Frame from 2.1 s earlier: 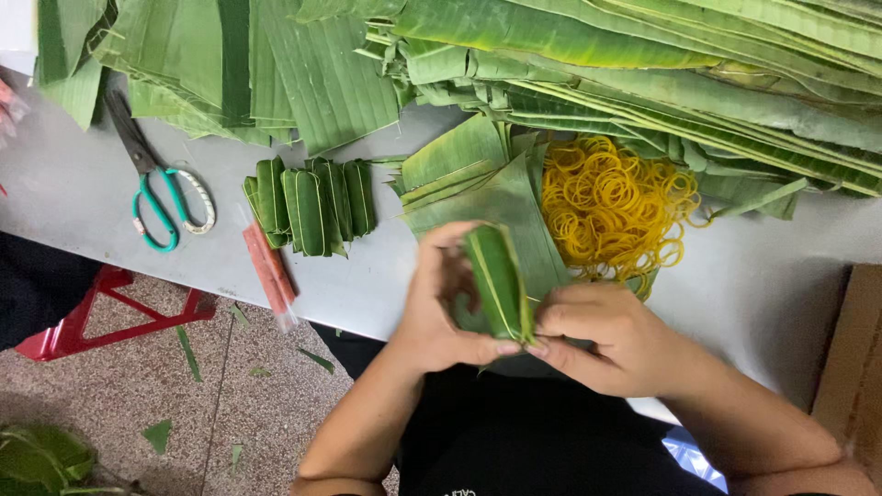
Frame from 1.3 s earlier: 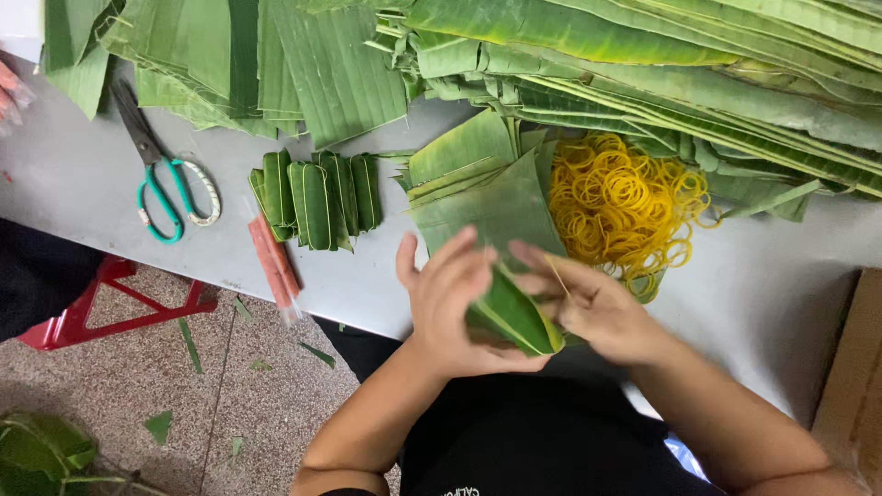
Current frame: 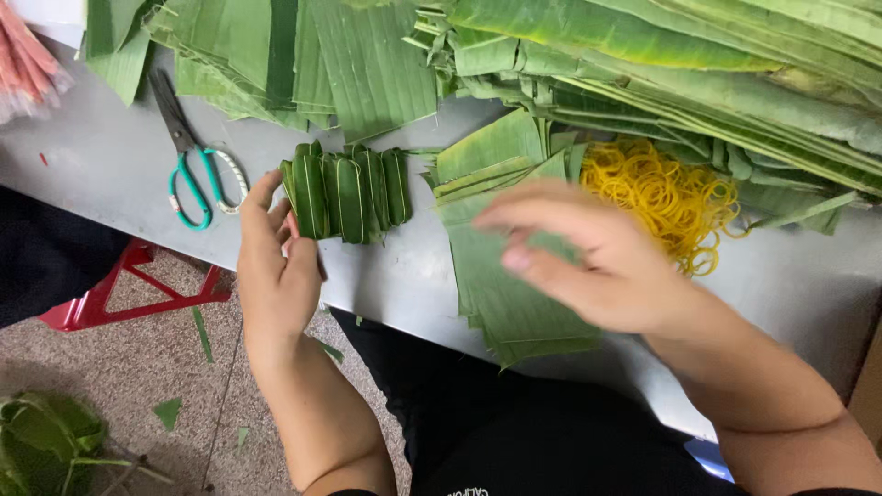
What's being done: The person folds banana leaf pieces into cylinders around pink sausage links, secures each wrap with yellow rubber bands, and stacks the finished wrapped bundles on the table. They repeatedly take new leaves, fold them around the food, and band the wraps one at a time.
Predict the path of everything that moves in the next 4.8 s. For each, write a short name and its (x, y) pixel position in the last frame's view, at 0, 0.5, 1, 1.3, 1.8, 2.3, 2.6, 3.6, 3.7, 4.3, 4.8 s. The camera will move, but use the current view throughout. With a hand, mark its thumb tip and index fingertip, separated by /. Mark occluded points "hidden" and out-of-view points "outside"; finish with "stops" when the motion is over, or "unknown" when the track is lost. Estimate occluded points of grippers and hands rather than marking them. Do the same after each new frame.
light green banana leaf piece: hidden hidden hidden (522, 193) (409, 294) (541, 244) (465, 241) (516, 295) (522, 279) (517, 275) (531, 243)
left hand: (306, 238)/(274, 174) (504, 290)/(519, 255) (549, 307)/(554, 211) (466, 236)/(469, 192) (381, 242)/(409, 223) (516, 246)/(535, 232) (427, 204)/(458, 190) (482, 267)/(517, 269) (509, 273)/(524, 275) (471, 299)/(457, 277) (285, 226)/(269, 241)

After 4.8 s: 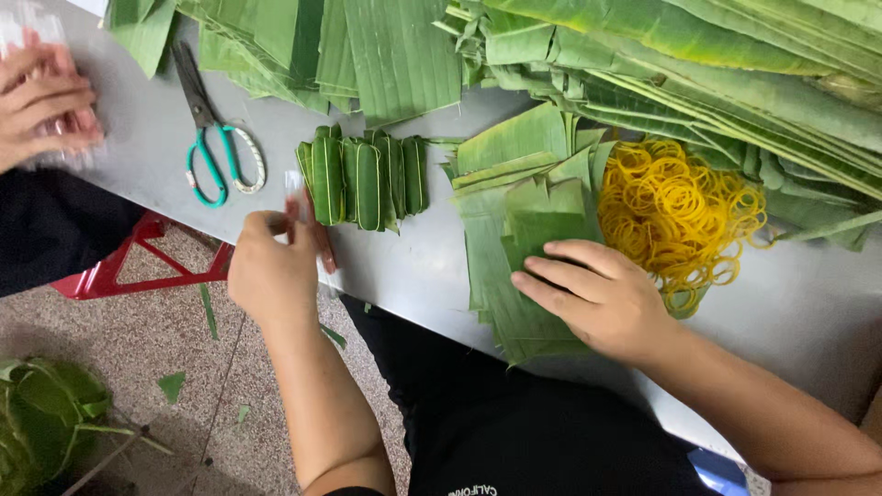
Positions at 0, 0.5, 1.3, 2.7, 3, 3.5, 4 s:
light green banana leaf piece: (544, 241) (539, 250) (541, 249) (534, 251) (534, 252) (530, 247) (515, 277)
pink sausage link in plastic: (298, 220) (523, 277) (534, 270) hidden hidden hidden hidden
teal-handled scissors: (207, 127) (207, 127) (207, 127) (205, 122) (412, 18) (422, 11) (422, 11)
green banana leaf wrapper: (489, 255) (489, 255) (489, 255) (489, 255) (489, 255) (489, 255) (538, 228)
left hand: (297, 209)/(280, 223) (490, 281)/(500, 259) (538, 313)/(539, 278) (293, 163)/(278, 152) (398, 112)/(363, 91) (525, 288)/(523, 265) (543, 353)/(545, 334)
right hand: (549, 298)/(510, 280) (562, 305)/(550, 281) (563, 313)/(551, 275) (549, 290)/(539, 256) (550, 289)/(540, 256) (547, 289)/(541, 266) (553, 302)/(536, 275)

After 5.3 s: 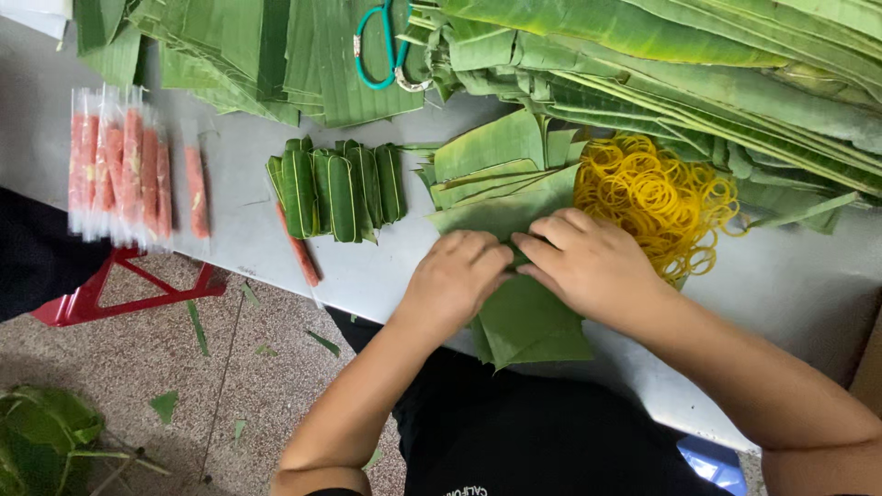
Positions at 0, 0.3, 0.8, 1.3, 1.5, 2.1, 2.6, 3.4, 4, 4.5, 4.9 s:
green banana leaf wrapper: (510, 234) (501, 218) (515, 288) (548, 305) (517, 311) (514, 277) (535, 300) (551, 318) (563, 333) (555, 337) (538, 331)
left hand: (504, 272)/(503, 251) (500, 245)/(490, 208) (519, 309)/(517, 263) (540, 339)/(546, 276) (526, 324)/(530, 260) (514, 290)/(498, 229) (527, 358)/(519, 241) (506, 309)/(574, 333) (549, 363)/(571, 291) (562, 381)/(544, 292) (541, 390)/(518, 269)
right hand: (527, 272)/(520, 239) (525, 245)/(512, 213) (545, 277)/(523, 230) (615, 256)/(621, 252) outside/(865, 149) (529, 353)/(522, 276) (550, 345)/(534, 284) (533, 339)/(529, 316) (576, 301)/(562, 289) (588, 297)/(567, 287) (661, 206)/(668, 199)

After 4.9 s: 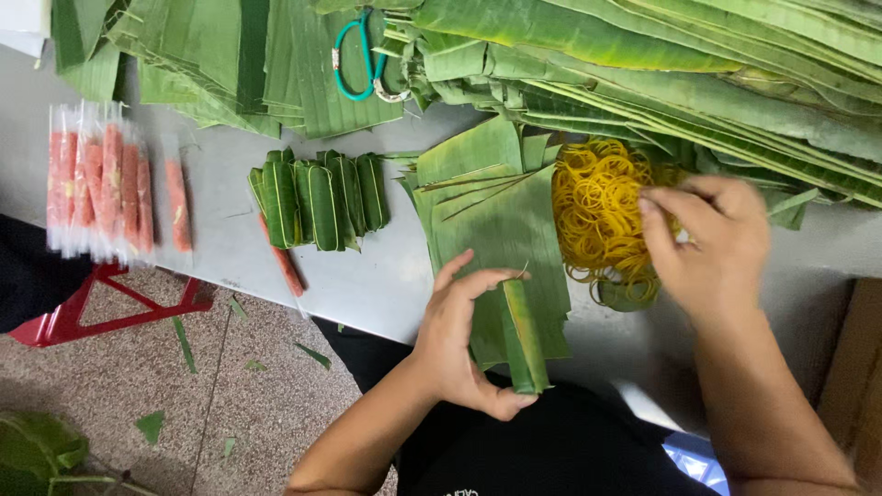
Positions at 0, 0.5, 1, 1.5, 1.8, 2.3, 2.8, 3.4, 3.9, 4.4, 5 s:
green banana leaf wrapper: (524, 335) (554, 351) (522, 304) (506, 334) (524, 318) (515, 382) (307, 206) (342, 214) hidden hidden hidden
bunch of leaf-wrapped rolls: (321, 200) (321, 200) (321, 200) (321, 200) (321, 200) (321, 200) (321, 200) (345, 186) (472, 265) (492, 277) (488, 303)
yellow rubber band: hidden (584, 282) (514, 304) (536, 286) (560, 332) (542, 382) hidden hidden hidden hidden hidden
left hand: (529, 393)/(502, 273) (541, 406)/(538, 282) (520, 358)/(522, 250) (537, 360)/(461, 297) (548, 353)/(485, 264) (499, 435)/(528, 316) (312, 256)/(257, 180) (327, 151)/(288, 116) (511, 336)/(370, 212) (529, 356)/(411, 238) (494, 325)/(450, 252)
right hand: (639, 209)/(645, 201) (594, 291)/(584, 301) (533, 365)/(530, 345) (566, 301)/(527, 250) (557, 346)/(517, 312) (548, 326)/(514, 312) (461, 279)/(439, 259) (341, 191)/(369, 129) (491, 338)/(516, 191) (524, 334)/(518, 195) (506, 331)/(486, 235)

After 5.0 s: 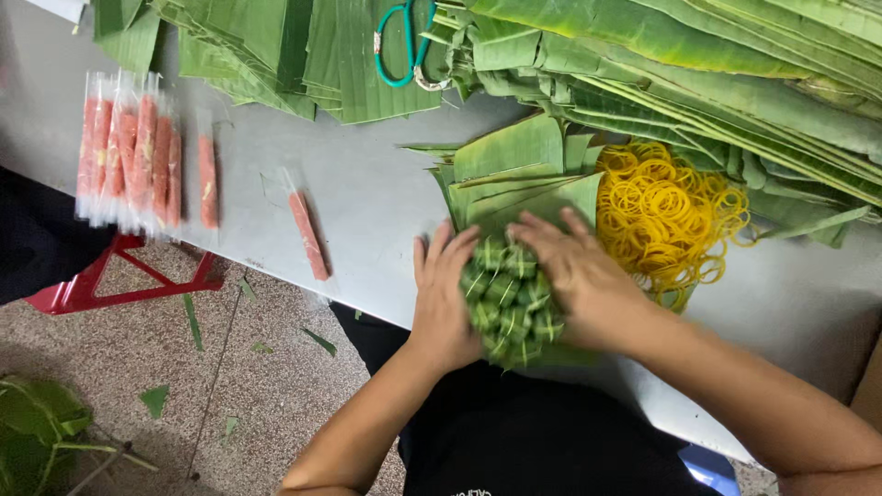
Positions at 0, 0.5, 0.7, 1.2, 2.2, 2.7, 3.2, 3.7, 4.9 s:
bunch of leaf-wrapped rolls: (510, 300) (383, 370) (387, 366) (386, 363) (401, 342) (385, 356) (386, 361) (400, 355) (519, 273)
yellow rubber band: hidden hidden hidden hidden (393, 379) (352, 317) (343, 320) hidden (535, 237)
left hand: (508, 323)/(471, 247) (360, 384)/(372, 334) (406, 379)/(356, 343) (436, 379)/(340, 355) (433, 372)/(350, 330) (440, 360)/(342, 354) (439, 366)/(343, 359) (470, 382)/(336, 347) (526, 330)/(516, 218)
right hand: (521, 330)/(509, 232) (430, 374)/(343, 305) (476, 342)/(426, 296) (631, 232)/(637, 224) (448, 411)/(443, 421) (366, 310)/(367, 308) (362, 311)/(356, 308) (475, 333)/(437, 308) (558, 280)/(588, 271)

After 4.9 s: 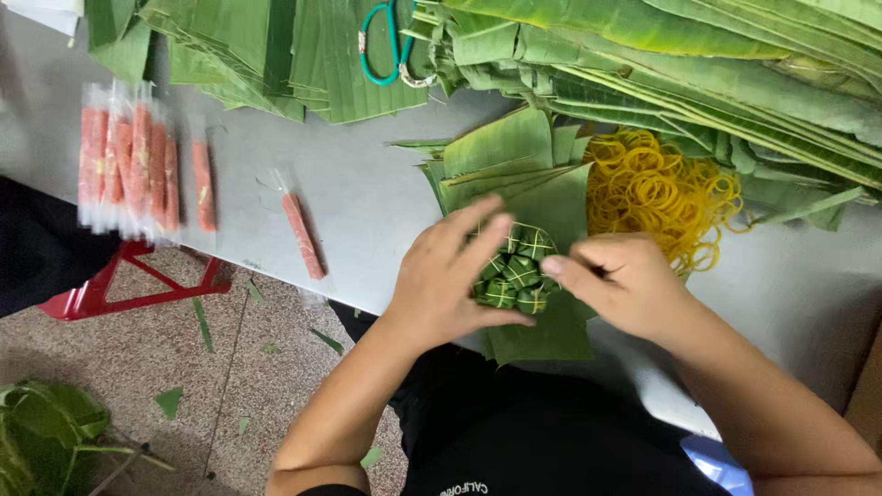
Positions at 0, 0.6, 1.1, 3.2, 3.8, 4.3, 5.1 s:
yellow rubber band: (531, 230) (506, 217) (510, 223) hidden hidden hidden hidden
left hand: (524, 323)/(508, 211) (519, 311)/(475, 217) (501, 311)/(480, 224) (531, 327)/(533, 257) (554, 371)/(590, 312) (548, 368)/(564, 288) (407, 77)/(411, 64)
right hand: (556, 272)/(586, 262) (541, 304)/(561, 248) (555, 304)/(538, 270) (764, 158)/outside (775, 90)/(869, 2) (787, 91)/(845, 34) (802, 98)/(813, 77)

